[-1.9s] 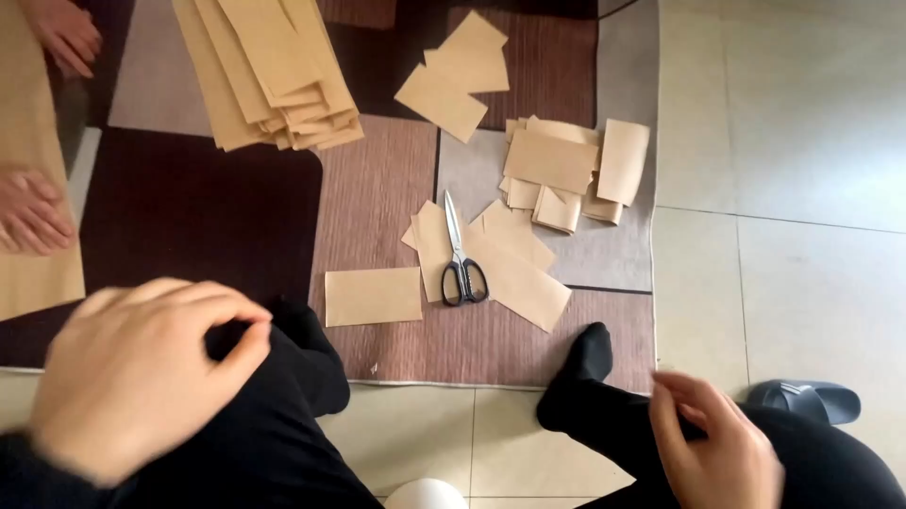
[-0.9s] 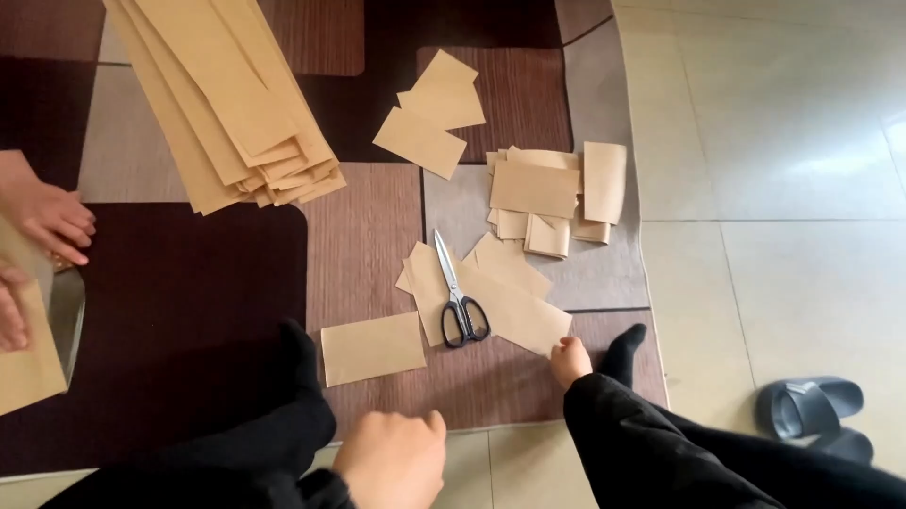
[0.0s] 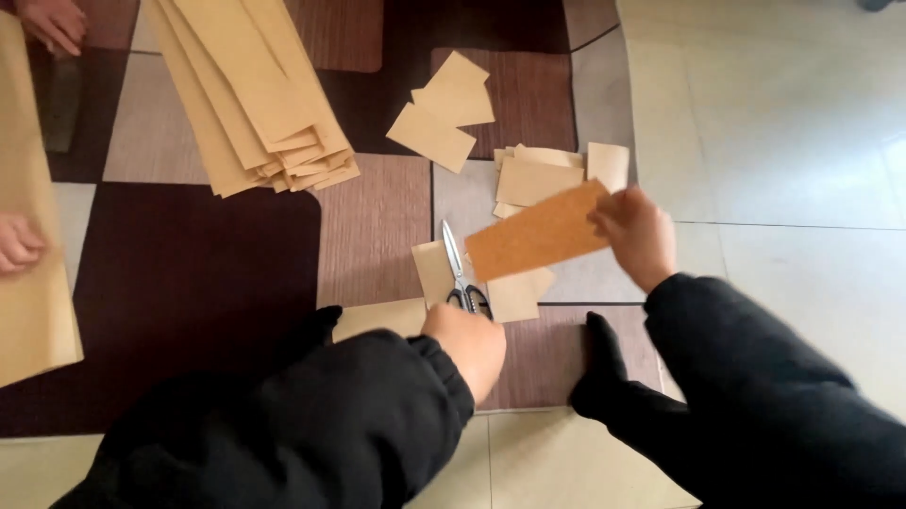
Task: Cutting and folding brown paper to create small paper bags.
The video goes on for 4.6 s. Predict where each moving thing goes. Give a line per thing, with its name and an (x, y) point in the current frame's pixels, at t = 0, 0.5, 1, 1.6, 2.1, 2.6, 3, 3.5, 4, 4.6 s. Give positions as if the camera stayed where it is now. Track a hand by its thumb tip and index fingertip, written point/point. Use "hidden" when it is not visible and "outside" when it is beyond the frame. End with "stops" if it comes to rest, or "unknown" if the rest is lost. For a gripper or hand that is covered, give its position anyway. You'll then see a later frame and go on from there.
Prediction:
short brown paper strip: (538, 233) (520, 362) (619, 306) (698, 315) (712, 322) (718, 323) (734, 246) (621, 180) (611, 153) (645, 308)
left hand: (482, 349)/(474, 354) (452, 225)/(459, 223) (514, 211)/(524, 215) (571, 205)/(580, 220) (587, 209)/(592, 249) (579, 220)/(603, 236) (541, 247)/(532, 239) (450, 115)/(451, 116) (431, 53)/(420, 50) (539, 216)/(530, 220)
right hand: (585, 221)/(609, 212) (557, 405)/(533, 392) (585, 252)/(581, 243) (632, 201)/(640, 168) (640, 197)/(631, 177) (643, 197)/(632, 179) (705, 161)/(699, 149) (680, 158)/(664, 151) (652, 178)/(625, 178) (551, 243)/(555, 218)

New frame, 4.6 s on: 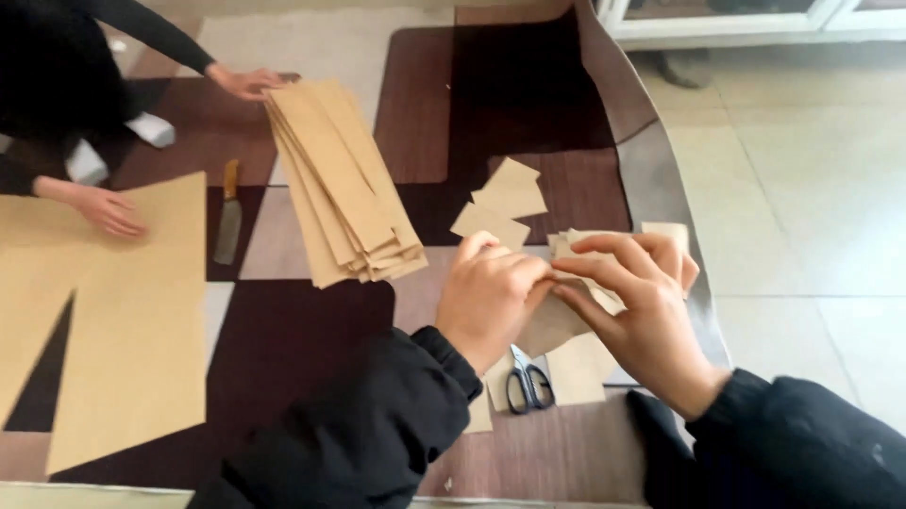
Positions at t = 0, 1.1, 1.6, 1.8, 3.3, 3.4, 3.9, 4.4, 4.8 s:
black-handled scissors: (524, 370) (524, 370) (524, 370) (523, 362) hidden (589, 390) (627, 372) (608, 359) (563, 367)
short brown paper strip: (552, 311) (499, 283) (445, 302) (401, 293) (479, 277) (483, 275) (548, 323) (518, 339) (522, 326)
left hand: (547, 274)/(540, 278) (497, 250)/(498, 242) (413, 238)/(427, 237) (355, 251)/(379, 255) (437, 184)/(454, 185) (440, 191)/(463, 199) (530, 263)/(550, 257) (522, 263)/(531, 270) (518, 262)/(528, 267)
right hand: (559, 296)/(560, 275) (604, 427)/(604, 394) (556, 412)/(560, 411) (549, 410)/(555, 399) unknown

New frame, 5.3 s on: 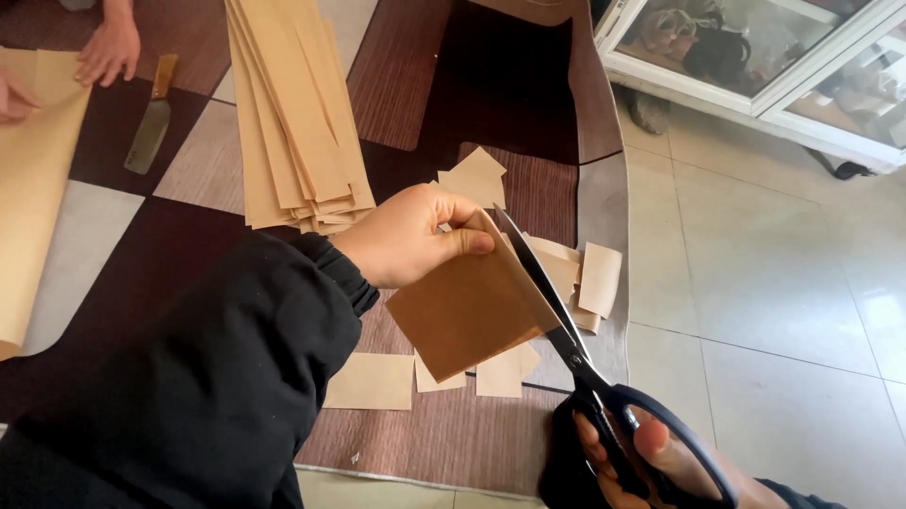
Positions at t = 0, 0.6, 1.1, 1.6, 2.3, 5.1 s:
black-handled scissors: (579, 365) (577, 380) (648, 320) (657, 340) (598, 335) hidden
short brown paper strip: (467, 305) (456, 308) (425, 329) (382, 379) hidden hidden
left hand: (484, 246)/(488, 254) (481, 263)/(484, 265) (438, 304)/(450, 296) (395, 332)/(396, 333) (401, 362)/(395, 342) (431, 241)/(417, 230)
right hand: (662, 430)/(595, 444) (640, 433)/(583, 451) (671, 334)/(623, 374) (660, 353)/(642, 374) (597, 374)/(582, 395) unknown

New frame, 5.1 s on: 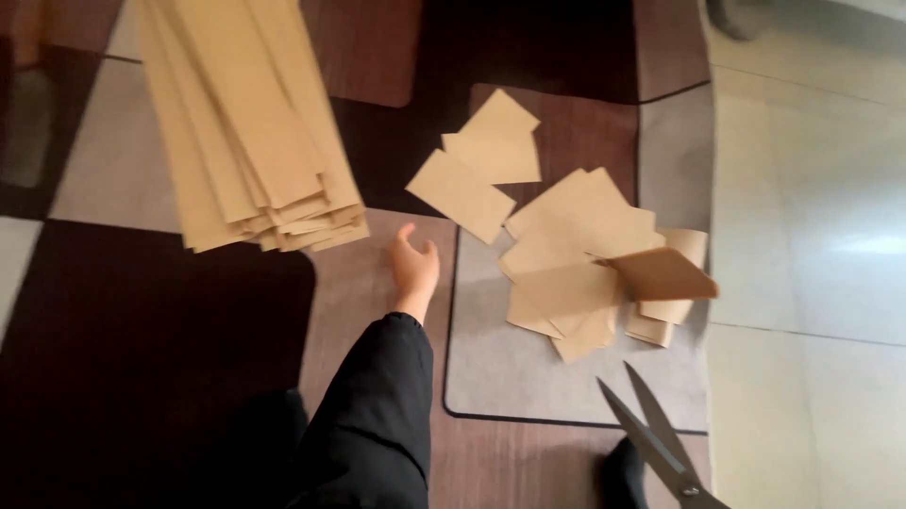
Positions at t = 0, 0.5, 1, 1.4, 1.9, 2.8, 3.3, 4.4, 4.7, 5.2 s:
black-handled scissors: hidden hidden hidden (823, 420) (823, 479) outside outside outside outside outside
long brown paper strip: (262, 99) (240, 95) (263, 132) (428, 320) outside outside outside (737, 376) (650, 334) (812, 465)
left hand: (432, 243)/(412, 228) (279, 196)/(265, 207) (368, 245)/(361, 233) (498, 362)/(522, 350) outside (558, 417)/(560, 403) (467, 234)/(479, 188) (568, 414)/(579, 366) (566, 412)/(573, 355) (598, 430)/(610, 377)

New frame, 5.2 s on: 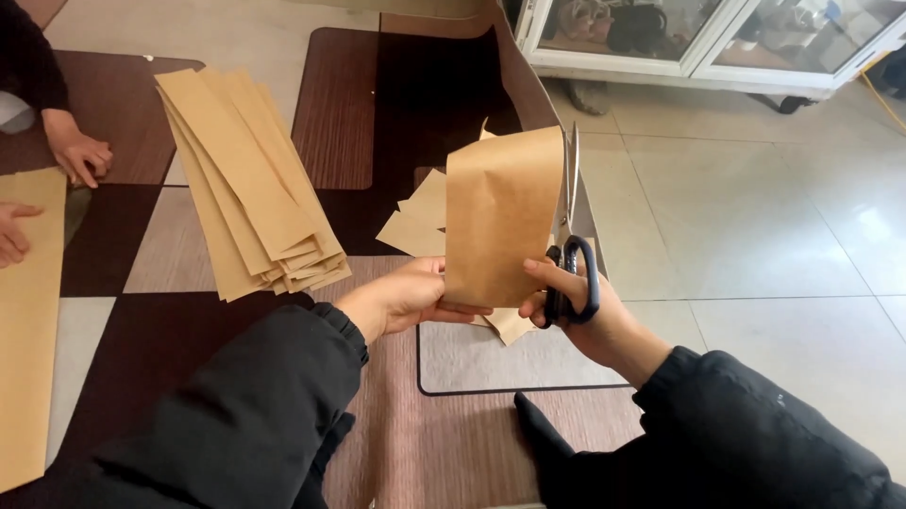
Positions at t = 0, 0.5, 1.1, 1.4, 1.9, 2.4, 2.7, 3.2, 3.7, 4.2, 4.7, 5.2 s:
black-handled scissors: (566, 238) (568, 249) (552, 241) (663, 201) (641, 206) (629, 210) (616, 207) (619, 206) (627, 198) (577, 209) stops
long brown paper strip: (498, 223) (475, 198) (457, 193) (521, 281) (517, 295) (511, 312) (517, 302) (510, 301) (473, 307) (468, 332) stops
left hand: (473, 290)/(484, 272) (451, 262)/(460, 245) (452, 237)/(445, 228) (477, 329)/(476, 326) (517, 272)/(497, 233) (514, 253)/(496, 205) (497, 259)/(491, 178) (498, 243)/(489, 213) (490, 266)/(486, 219) (503, 280)/(493, 227) stops
right hand: (520, 258)/(539, 271) (520, 272)/(541, 282) (516, 282)/(536, 296) (592, 210)/(609, 236) (550, 242)/(593, 236) (542, 251)/(585, 243) (536, 260)/(580, 249) (538, 258)/(582, 249) (553, 239)/(586, 235) (524, 256)/(554, 253) (534, 254)/(561, 247) (533, 256)/(558, 245)

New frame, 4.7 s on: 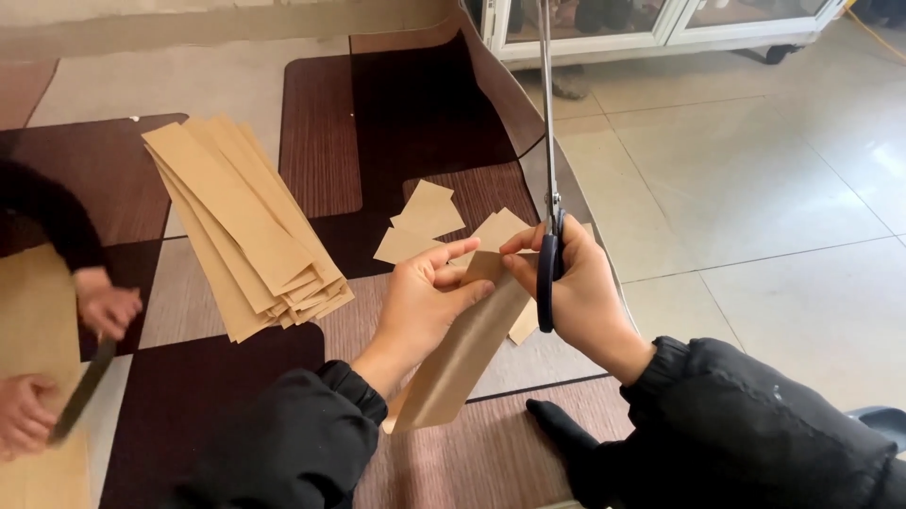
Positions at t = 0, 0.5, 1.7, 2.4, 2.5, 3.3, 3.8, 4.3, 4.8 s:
black-handled scissors: (552, 209) (551, 207) (695, 157) (697, 202) (687, 203) (617, 187) (590, 159) (595, 187) (509, 297)
long brown paper strip: (456, 344) (456, 343) (488, 294) (483, 246) (471, 238) (473, 292) (512, 340) (473, 269) (376, 290)
left hand: (488, 292)/(474, 239) (492, 292)/(471, 237) (433, 313)/(427, 325) (321, 223)/(325, 227) (302, 204)/(311, 210) (437, 224)/(438, 232) (481, 234)/(460, 249) (458, 223)/(453, 224) (337, 210)/(352, 207)
right hand: (511, 262)/(536, 251) (511, 263)/(533, 249) (617, 199)/(651, 197) (641, 225)/(669, 222) (634, 226)/(660, 222) (556, 231)/(566, 233) (524, 214)/(555, 214) (529, 213)/(549, 220) (549, 310)/(492, 366)

